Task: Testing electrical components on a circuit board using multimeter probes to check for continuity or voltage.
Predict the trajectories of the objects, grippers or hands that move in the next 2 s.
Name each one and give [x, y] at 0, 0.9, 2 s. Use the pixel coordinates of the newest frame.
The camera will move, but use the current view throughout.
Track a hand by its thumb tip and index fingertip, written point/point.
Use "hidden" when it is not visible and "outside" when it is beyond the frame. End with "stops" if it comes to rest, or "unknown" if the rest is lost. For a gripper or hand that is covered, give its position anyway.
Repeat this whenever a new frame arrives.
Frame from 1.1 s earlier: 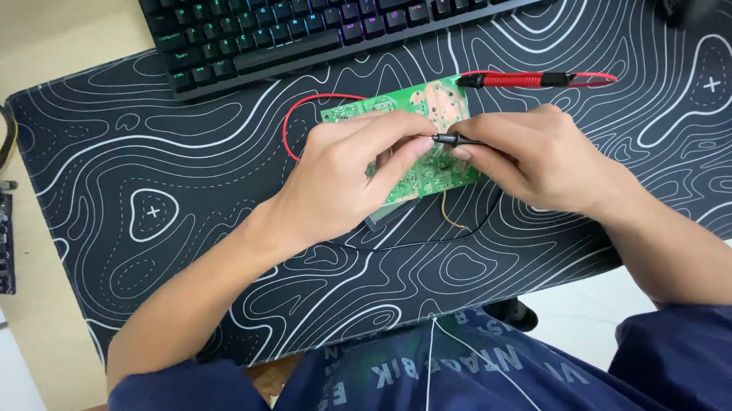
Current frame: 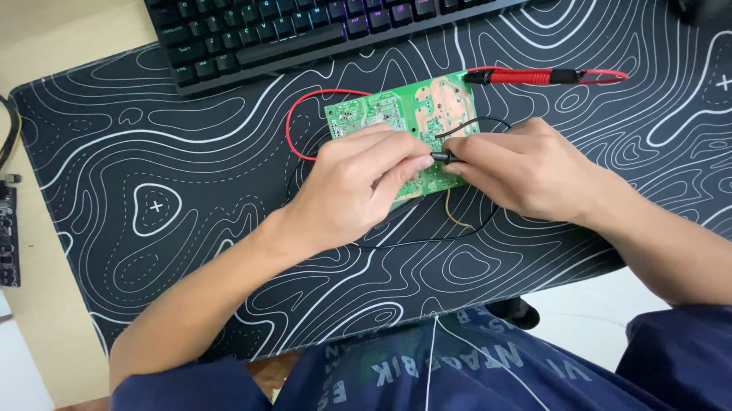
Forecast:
left hand: [425, 159]/[422, 168] [425, 153]/[419, 162] [416, 162]/[407, 184]

